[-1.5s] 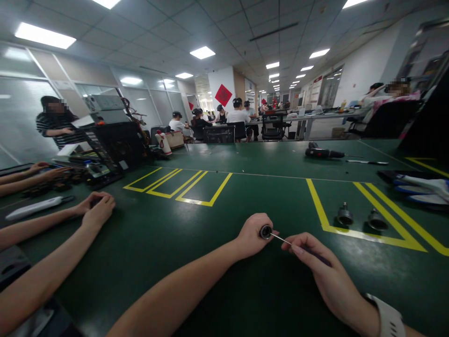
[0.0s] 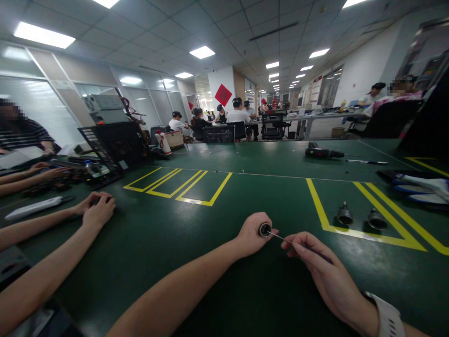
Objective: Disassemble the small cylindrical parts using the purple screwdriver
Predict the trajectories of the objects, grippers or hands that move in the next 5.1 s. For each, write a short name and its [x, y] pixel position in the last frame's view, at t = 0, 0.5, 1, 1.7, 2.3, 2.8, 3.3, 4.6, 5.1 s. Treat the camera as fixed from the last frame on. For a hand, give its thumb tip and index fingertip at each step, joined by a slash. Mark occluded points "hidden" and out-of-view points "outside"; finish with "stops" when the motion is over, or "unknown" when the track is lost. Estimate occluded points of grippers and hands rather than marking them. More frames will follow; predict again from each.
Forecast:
right hand: [295, 242]/[290, 247] [294, 244]/[291, 251] [290, 250]/[288, 256] [291, 249]/[289, 255] [291, 248]/[288, 252] [295, 243]/[291, 248] [294, 242]/[290, 250] [291, 248]/[289, 256] [293, 246]/[289, 251]

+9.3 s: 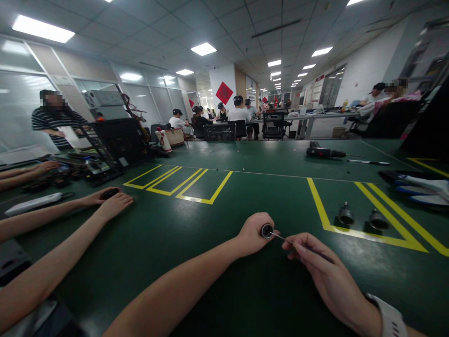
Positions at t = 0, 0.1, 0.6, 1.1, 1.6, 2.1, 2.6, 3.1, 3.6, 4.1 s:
left hand: [280, 234]/[270, 234] [280, 234]/[270, 234] [278, 233]/[269, 234] [277, 232]/[272, 235] [279, 233]/[270, 233] [278, 233]/[271, 235] [277, 235]/[272, 236] [279, 233]/[269, 232] [277, 234]/[271, 233] [270, 229]/[269, 230]
right hand: [296, 242]/[292, 248] [297, 242]/[293, 247] [296, 243]/[291, 249] [292, 249]/[289, 255] [297, 239]/[292, 244] [298, 239]/[293, 245] [294, 242]/[291, 248] [300, 235]/[295, 240] [301, 236]/[298, 240] [305, 236]/[301, 242]

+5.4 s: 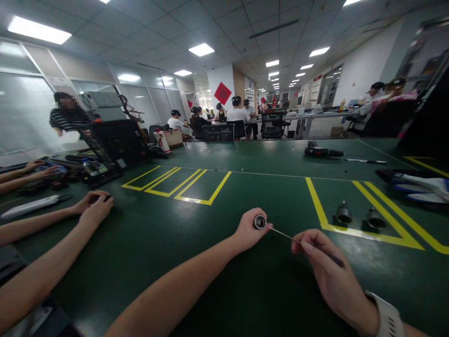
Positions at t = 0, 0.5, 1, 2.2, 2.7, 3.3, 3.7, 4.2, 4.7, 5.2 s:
purple screwdriver: [307, 246] [296, 248] [295, 247] [298, 248] [298, 252] [299, 253] [296, 255] [297, 254] [300, 252] [301, 252]
metal cylindrical part: [260, 222] [263, 229] [262, 226] [264, 227] [265, 230] stops
left hand: [273, 228]/[266, 225] [278, 234]/[268, 232] [275, 231]/[267, 229] [270, 232]/[268, 230] [269, 232]/[269, 232] [266, 233]/[268, 232] stops
right hand: [302, 241]/[301, 248] [286, 246]/[282, 247] [285, 243]/[280, 244] [288, 246]/[284, 248] [286, 248]/[282, 251] [289, 250]/[285, 254] [285, 252]/[281, 258] [287, 250]/[283, 255] [290, 247]/[288, 254] [290, 246]/[287, 253]

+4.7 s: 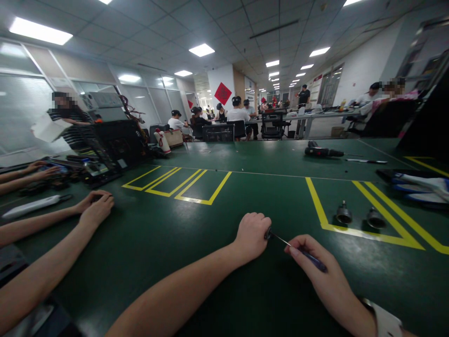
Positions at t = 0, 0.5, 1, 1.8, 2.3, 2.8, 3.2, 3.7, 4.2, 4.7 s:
purple screwdriver: [300, 252] [300, 252] [305, 250] [303, 246] [302, 251] [302, 243] [303, 249] [302, 244] stops
metal cylindrical part: [268, 233] [267, 231] [264, 225] [268, 234] stops
left hand: [265, 231]/[267, 232] [265, 230]/[267, 231] [278, 234]/[270, 224] [278, 240]/[273, 238] stops
right hand: [290, 247]/[288, 254] [290, 246]/[287, 253] [301, 247]/[296, 250] [295, 240]/[291, 247] [291, 244]/[288, 251] [297, 236]/[293, 242] [293, 241]/[291, 249] [295, 237]/[292, 242] stops

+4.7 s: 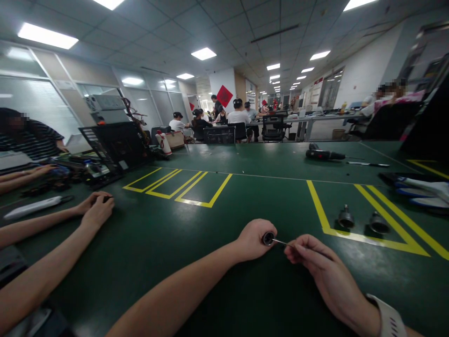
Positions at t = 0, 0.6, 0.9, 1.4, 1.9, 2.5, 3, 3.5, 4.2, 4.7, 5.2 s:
purple screwdriver: [302, 250] [303, 251] [304, 248] [311, 249] [313, 249] [308, 243] [311, 235] [313, 242] [320, 240] [314, 241] [300, 242]
metal cylindrical part: [268, 239] [270, 241] [270, 241] [269, 238] [269, 239] [261, 225] [256, 219] [256, 215] [257, 216] [257, 216] [264, 218]
tiny dark metal piece: hidden hidden hidden hidden [284, 246] [284, 246] [284, 246] [286, 253] [289, 248] [290, 253] hidden
left hand: [277, 244]/[273, 243] [272, 241]/[273, 243] [271, 239]/[273, 242] [269, 236]/[271, 239] [280, 244]/[278, 239] [272, 227]/[266, 225] [267, 225]/[263, 214] [260, 222]/[260, 207] [260, 220]/[261, 208] [260, 221]/[262, 209] [264, 225]/[268, 210]
right hand: [296, 243]/[293, 249] [295, 244]/[294, 251] [298, 242]/[296, 248] [304, 240]/[303, 250] [302, 241]/[302, 250] [299, 238]/[297, 240] [302, 231]/[299, 239] [301, 236]/[302, 247] [307, 234]/[307, 242] [300, 236]/[301, 245] [297, 243]/[288, 239]

